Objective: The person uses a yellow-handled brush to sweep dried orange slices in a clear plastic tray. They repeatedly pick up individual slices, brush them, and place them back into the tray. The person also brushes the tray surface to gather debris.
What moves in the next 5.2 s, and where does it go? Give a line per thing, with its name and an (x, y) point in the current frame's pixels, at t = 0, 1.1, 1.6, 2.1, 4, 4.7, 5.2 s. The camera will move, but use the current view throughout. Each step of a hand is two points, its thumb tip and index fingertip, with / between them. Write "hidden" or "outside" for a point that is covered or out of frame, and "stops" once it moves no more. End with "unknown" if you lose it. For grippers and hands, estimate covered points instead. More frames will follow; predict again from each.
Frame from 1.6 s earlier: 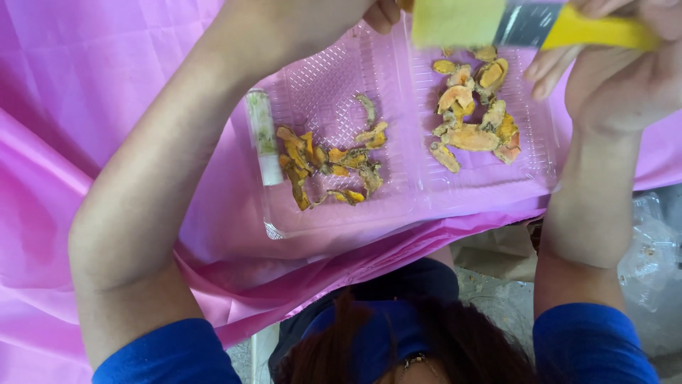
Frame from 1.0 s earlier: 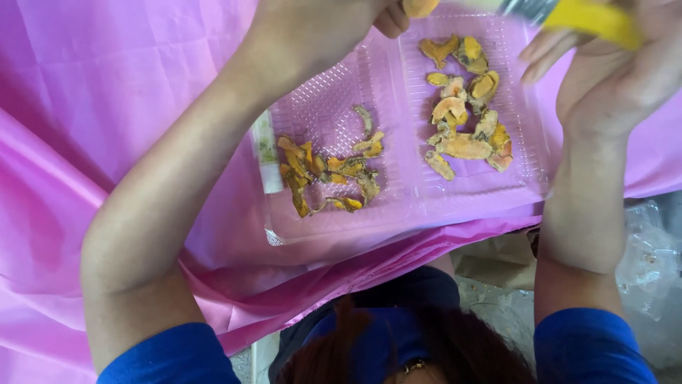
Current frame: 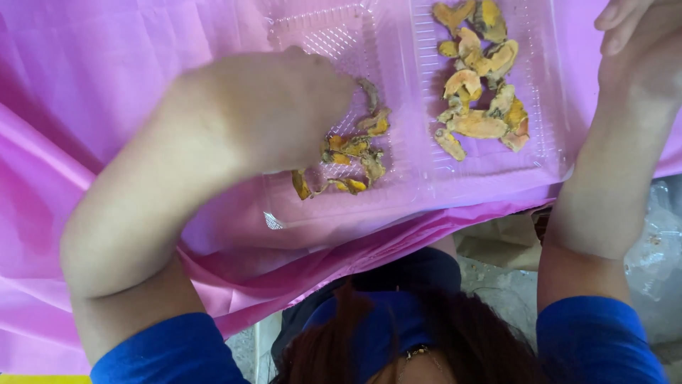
yellow-handled paintbrush: hidden hidden (543, 34) outside hidden hidden outside
long thin dried slice: hidden hidden (377, 5) (375, 39) outside (463, 42) (460, 67)
left hand: (297, 125)/(318, 108) (339, 63)/(360, 83) outside/(354, 3) outside/(384, 2) (436, 5)/(423, 7) (345, 30)/(347, 30) (353, 44)/(323, 28)
right hand: outside/(621, 37) outside/(619, 51) outside/(568, 22) outside/(567, 35) outside outside/(616, 5) outside/(595, 10)

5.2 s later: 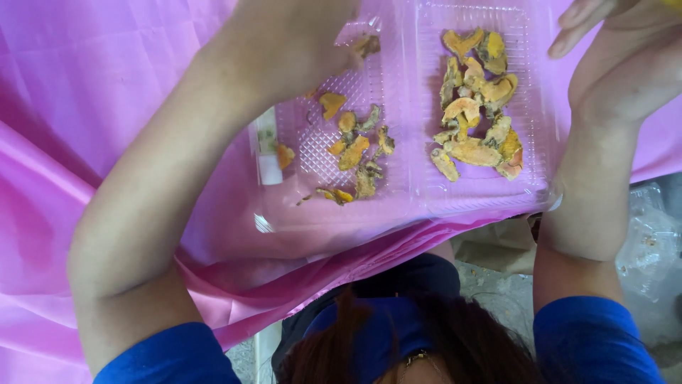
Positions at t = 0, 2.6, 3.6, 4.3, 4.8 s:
yellow-handled paintbrush: (655, 6) (598, 23) (552, 25) (529, 27) (504, 45)
wedge-shaped dried orange slice: (331, 103) (331, 103) (362, 26) hidden hidden
left hand: (345, 59)/(315, 44) (415, 63)/(422, 82) (353, 23)/(341, 27) (387, 5)/(389, 12) outside/(394, 9)
right hand: outside/(580, 24) (618, 39)/(566, 79) (667, 27)/(581, 17) (639, 6)/(554, 12) (601, 21)/(524, 27)

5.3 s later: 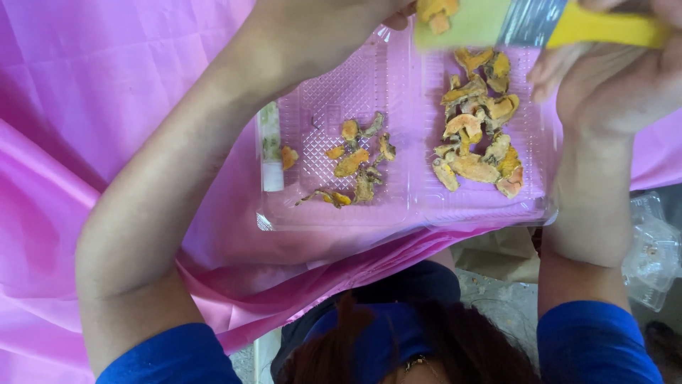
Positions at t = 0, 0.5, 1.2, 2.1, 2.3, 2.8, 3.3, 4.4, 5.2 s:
yellow-handled paintbrush: (559, 23) (624, 14) (584, 33) (573, 35) (571, 35) (565, 37) (550, 43) (573, 5) (549, 21)
wedge-shaped dried orange slice: (437, 13) (453, 11) (455, 63) (455, 63) (455, 63) (455, 63) hidden hidden hidden
knobby brown dried slice: (364, 187) (364, 187) (364, 187) (361, 119) (360, 104) (359, 74) (350, 78) (421, 7) (423, 10)
oblong dried orange slice: (351, 163) (351, 163) hidden (319, 176) (324, 173) stops
small dark dried sliver: hidden hidden hidden hidden (368, 108) (376, 84) stops
left hand: (395, 19)/(411, 27) (390, 29)/(414, 37) (337, 160)/(392, 101) (337, 126)/(352, 137) (342, 102)/(363, 116) (341, 80)/(363, 85) (316, 67)/(372, 55) (389, 8)/(363, 17) (384, 16)/(357, 9)
right hand: outside/(576, 19) outside/(613, 64) (634, 62)/(571, 93) (613, 60)/(567, 92) (607, 61)/(564, 91) (605, 62)/(553, 88) (667, 49)/(572, 31) outside/(564, 12) (674, 9)/(564, 18)

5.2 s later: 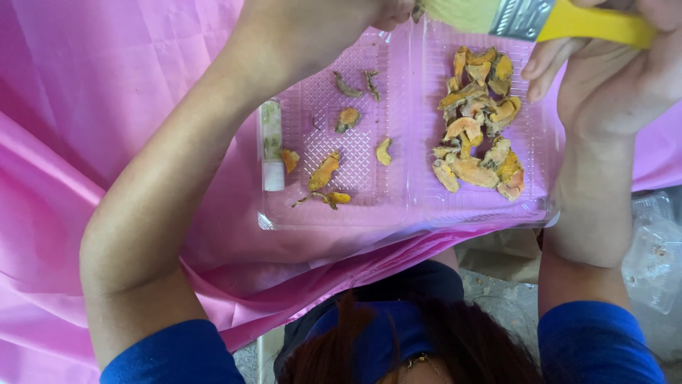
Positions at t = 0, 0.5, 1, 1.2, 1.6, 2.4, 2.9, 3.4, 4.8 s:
yellow-handled paintbrush: (549, 19) (544, 26) (536, 35) (536, 39) (536, 44) (549, 33) outside outside outside
knobby brown dried slice: (418, 11) (418, 17) (421, 9) (420, 10) (418, 8) outside outside outside outside
left hand: (383, 16)/(355, 10) (414, 17)/(419, 7) (413, 10)/(423, 2) (412, 8)/(424, 2) (410, 8)/outside outside outside outside outside
right hand: (674, 7)/(564, 16) outside/(576, 9) (619, 21)/(564, 20) (609, 29)/(557, 21) (609, 34)/(556, 28) (625, 22)/(569, 21) (639, 6)/outside (620, 3)/outside outside

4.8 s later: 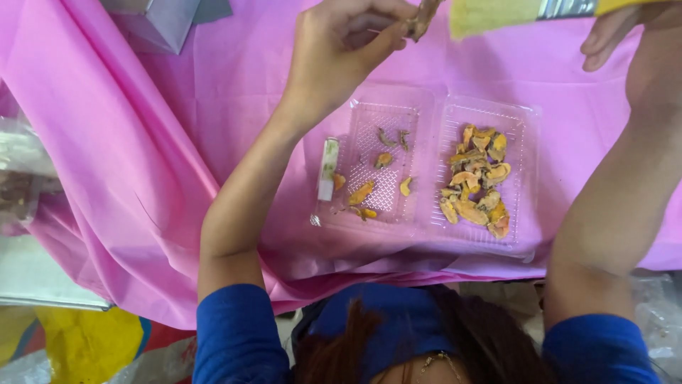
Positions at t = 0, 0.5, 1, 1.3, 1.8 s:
yellow-handled paintbrush: (599, 5) outside (527, 40) (558, 6) (530, 39)
knobby brown dried slice: (423, 18) outside (420, 19) (422, 32) (426, 8)
left hand: (407, 31)/(409, 20) (404, 32)/(406, 14) (404, 49)/(417, 4) (412, 54)/(416, 2) (410, 48)/outside
right hand: outside/(598, 50) outside (581, 2)/(533, 22) outside outside/(560, 3)

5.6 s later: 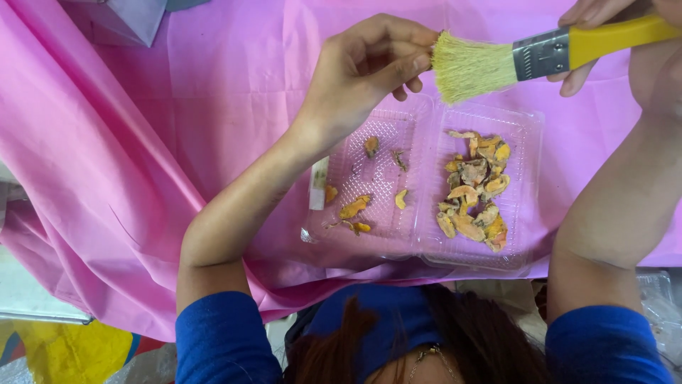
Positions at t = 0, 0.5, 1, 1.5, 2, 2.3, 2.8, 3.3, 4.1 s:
yellow-handled paintbrush: hidden hidden (567, 55) (580, 58) (585, 57) (586, 54) (589, 54) (596, 51) (600, 50)

